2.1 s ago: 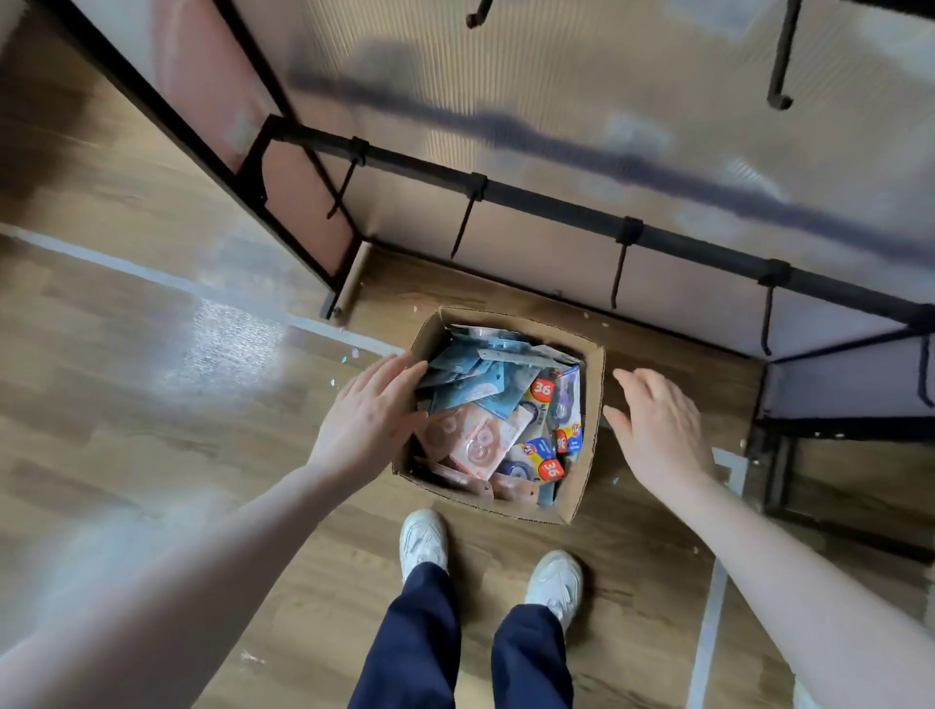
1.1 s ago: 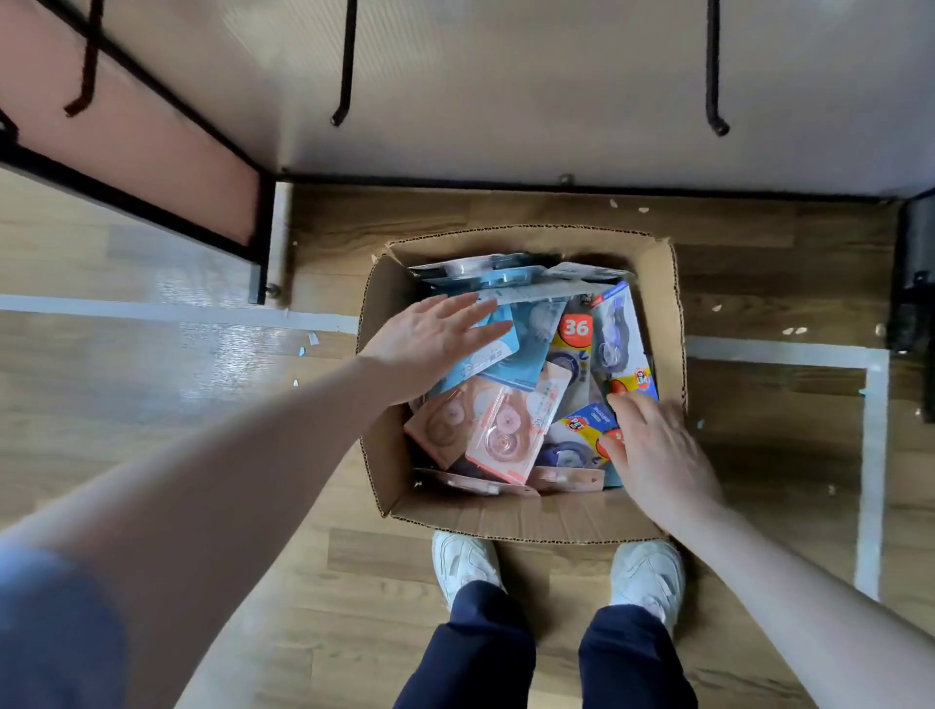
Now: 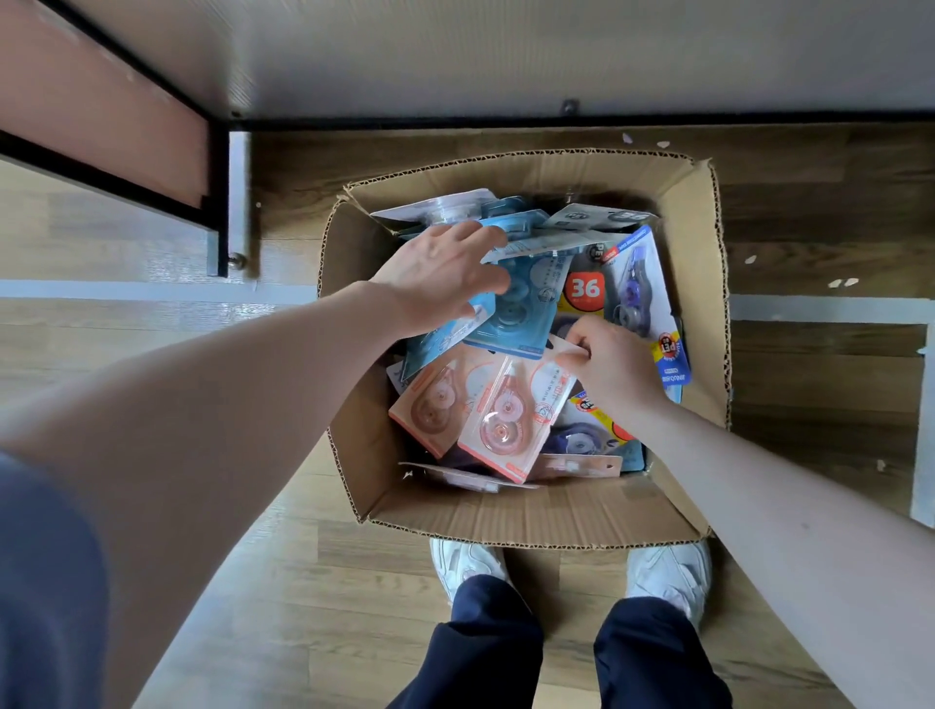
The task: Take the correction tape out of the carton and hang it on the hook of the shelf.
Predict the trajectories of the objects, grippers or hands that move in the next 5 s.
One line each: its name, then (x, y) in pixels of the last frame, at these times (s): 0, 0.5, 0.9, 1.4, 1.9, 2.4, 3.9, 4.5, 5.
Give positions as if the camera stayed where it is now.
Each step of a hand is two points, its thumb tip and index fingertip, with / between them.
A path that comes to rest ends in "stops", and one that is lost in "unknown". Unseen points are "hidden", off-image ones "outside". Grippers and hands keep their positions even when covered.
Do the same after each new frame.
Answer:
pink correction tape pack: (519, 408) (572, 407) (578, 387) (560, 382) (547, 380) (634, 295) hidden hidden hidden
light blue correction tape pack: (446, 332) (428, 362) (430, 363) (425, 363) (419, 375) (354, 346) hidden hidden hidden
left hand: (473, 301)/(500, 277) (424, 359)/(449, 335) (460, 321)/(445, 304) (431, 312)/(431, 286) (419, 333)/(415, 314) (333, 298)/(341, 275) unknown
right hand: (563, 355)/(573, 353) (625, 377)/(601, 333) (634, 368)/(612, 351) (606, 341)/(579, 318) (564, 335)/(562, 338) (681, 192)/(664, 212) unknown

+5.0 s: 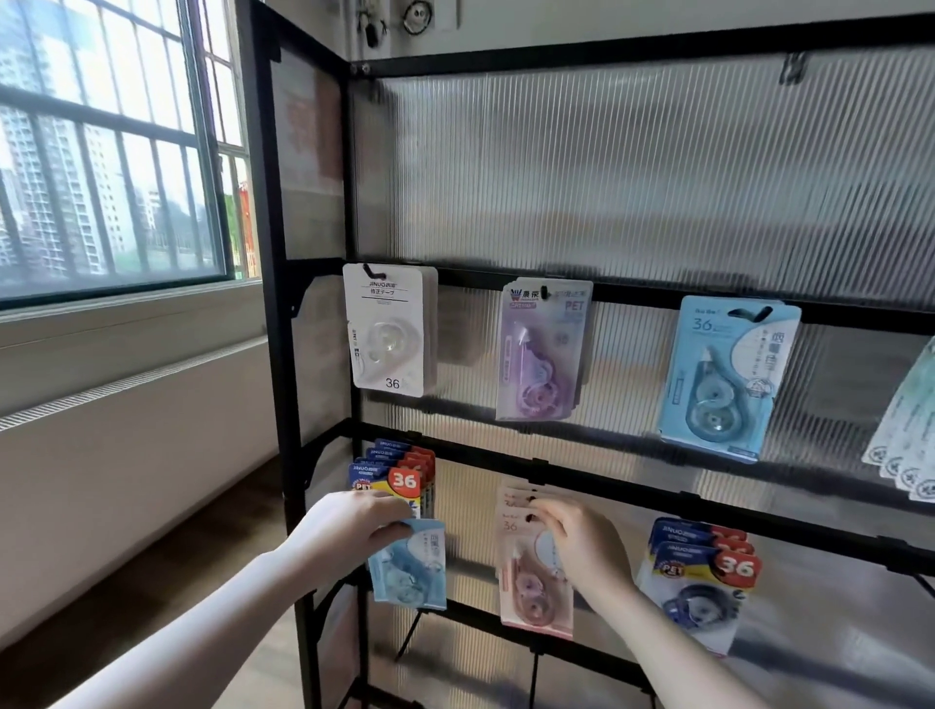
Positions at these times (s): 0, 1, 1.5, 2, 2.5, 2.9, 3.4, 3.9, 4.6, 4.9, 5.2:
light blue correction tape pack: (408, 564) (434, 549) (513, 544) (654, 512) (771, 426) (777, 400) (753, 397) (741, 382) (761, 384) (748, 383) (748, 383)
left hand: (410, 527)/(406, 523) (436, 509)/(425, 513) (524, 492)/(517, 483) (661, 445)/(650, 439) (770, 349)/(766, 330) (776, 318)/(774, 304) (747, 297)/(746, 291) (722, 306)/(742, 280) (743, 318)/(734, 288) (700, 368)/(705, 303) (668, 440)/(673, 368)
right hand: (541, 507)/(528, 490) (576, 494)/(566, 479) (691, 498)/(678, 490) (836, 537)/(817, 521) (869, 538)/(855, 523) (882, 543)/(867, 528) (873, 543)/(859, 526) (858, 546)/(844, 533) (868, 558)/(856, 538) (869, 566)/(854, 542) (850, 591)/(833, 562)

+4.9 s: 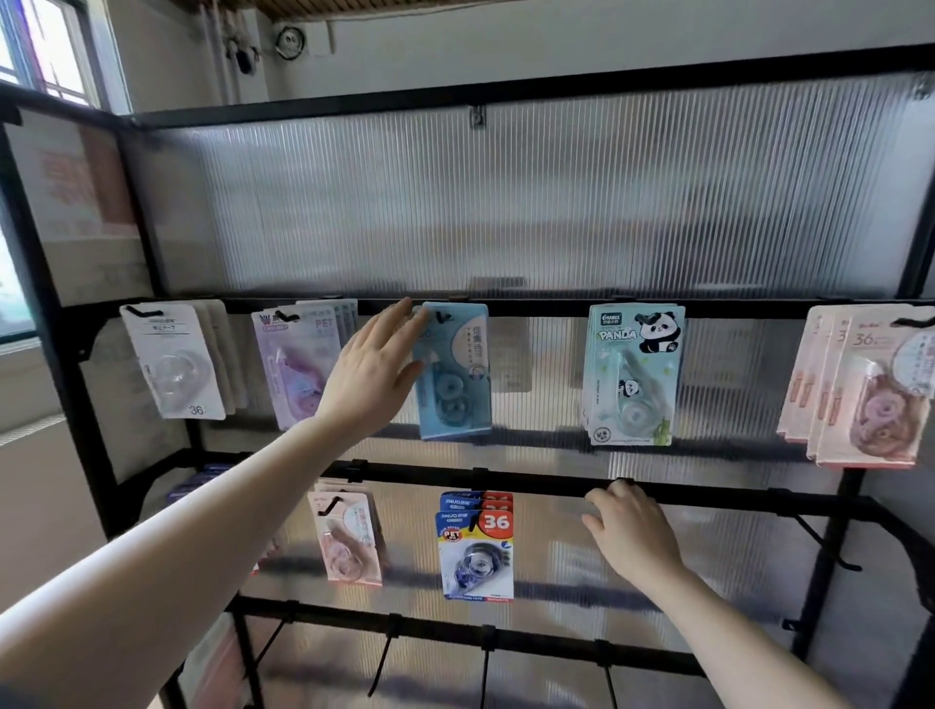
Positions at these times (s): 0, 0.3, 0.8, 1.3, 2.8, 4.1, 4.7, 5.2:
left hand: (419, 363)/(419, 310) (393, 425)/(391, 366) (349, 637)/(348, 577) outside outside outside outside outside
right hand: (583, 501)/(583, 484) (564, 523)/(564, 503) (525, 643)/(527, 617) outside outside outside outside outside

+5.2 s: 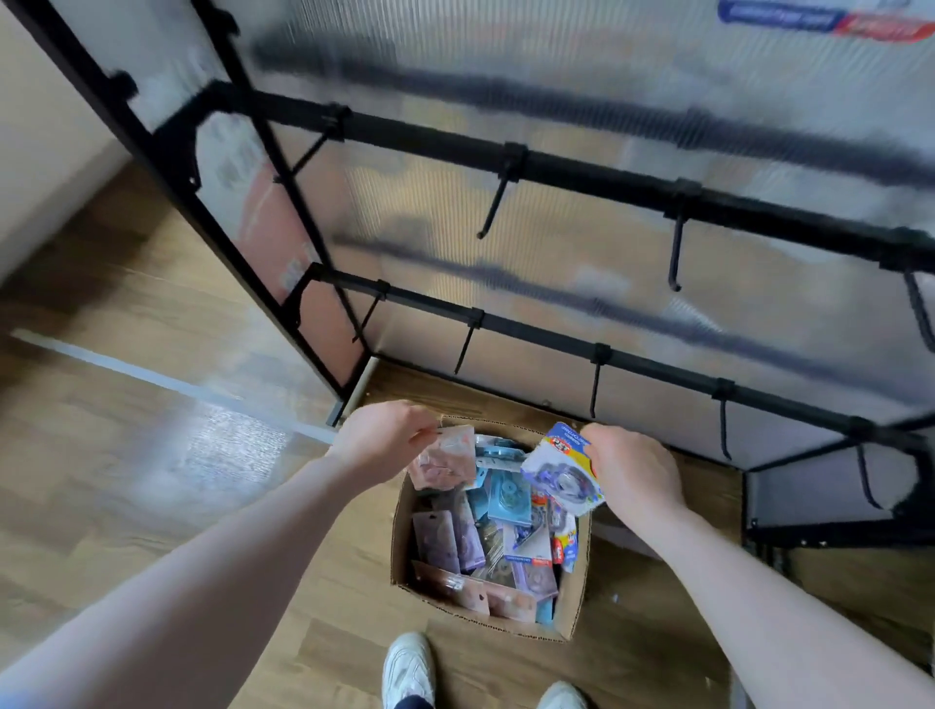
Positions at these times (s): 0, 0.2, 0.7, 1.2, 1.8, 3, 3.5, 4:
pink correction tape pack: (444, 459) (446, 420) (371, 247) outside outside outside outside outside
blue, yellow and red 36 correction tape pack: (565, 469) (572, 439) (603, 286) (744, 91) outside (774, 77) (784, 74) (759, 94)
left hand: (437, 425)/(426, 431) (435, 378)/(424, 385) (341, 130)/(335, 148) unknown
right hand: (600, 444)/(604, 457) (599, 401)/(614, 416) (699, 172)/(733, 180) unknown

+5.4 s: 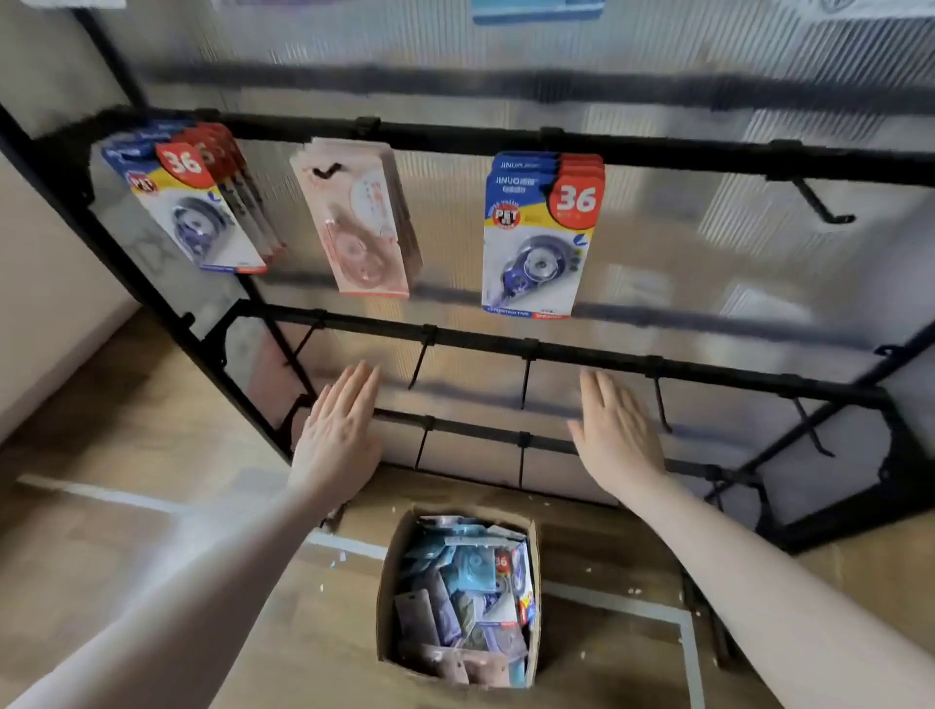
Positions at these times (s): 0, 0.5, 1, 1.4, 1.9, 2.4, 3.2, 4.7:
light blue correction tape pack: (476, 569) (476, 569) (476, 569) (476, 569) (476, 569) (476, 569) (476, 572) (482, 605)
left hand: (373, 424)/(372, 361) (411, 535)/(407, 486) (421, 585)/(427, 539) (423, 602)/(425, 559) (421, 610)/(419, 575) (415, 608)/(421, 584) (429, 610)/(422, 612) (419, 610)/(421, 610)
right hand: (573, 413)/(587, 360) (545, 520)/(555, 478) (539, 591)/(547, 553) (521, 606)/(528, 571) (486, 582)/(493, 566) (477, 574)/(501, 563) (468, 574)/(496, 574) (488, 582)/(506, 561)

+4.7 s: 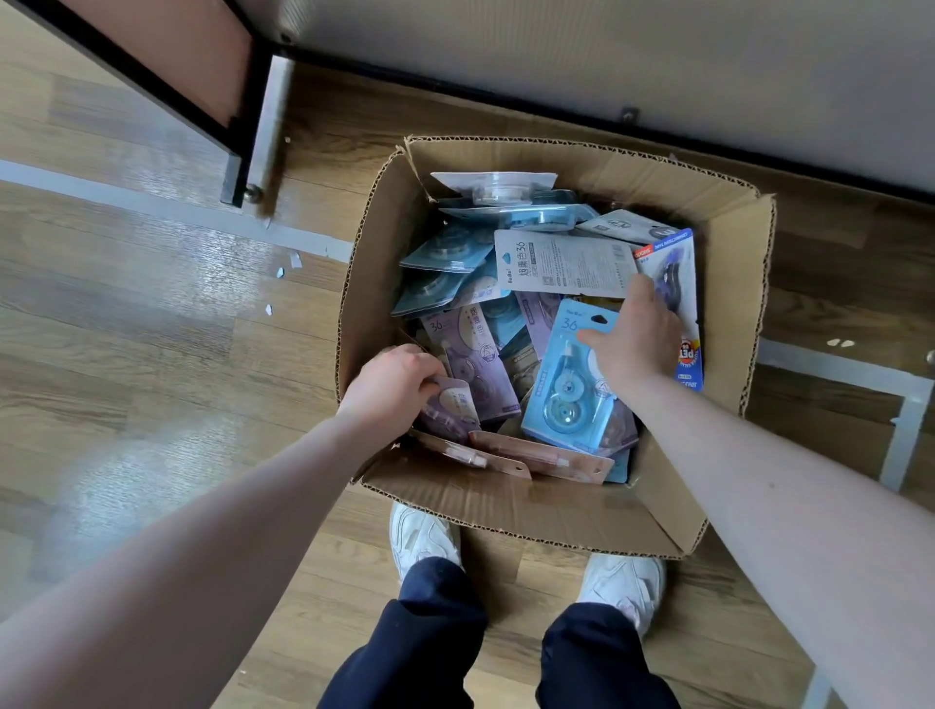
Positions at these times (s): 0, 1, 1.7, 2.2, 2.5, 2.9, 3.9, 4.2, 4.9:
purple correction tape pack: (447, 408) (445, 467) hidden hidden hidden hidden hidden hidden hidden
light blue correction tape pack: (574, 376) outside hidden hidden hidden hidden hidden hidden hidden
left hand: (437, 378)/(442, 375) (412, 296)/(422, 282) unknown
right hand: (584, 329)/(630, 291) outside unknown

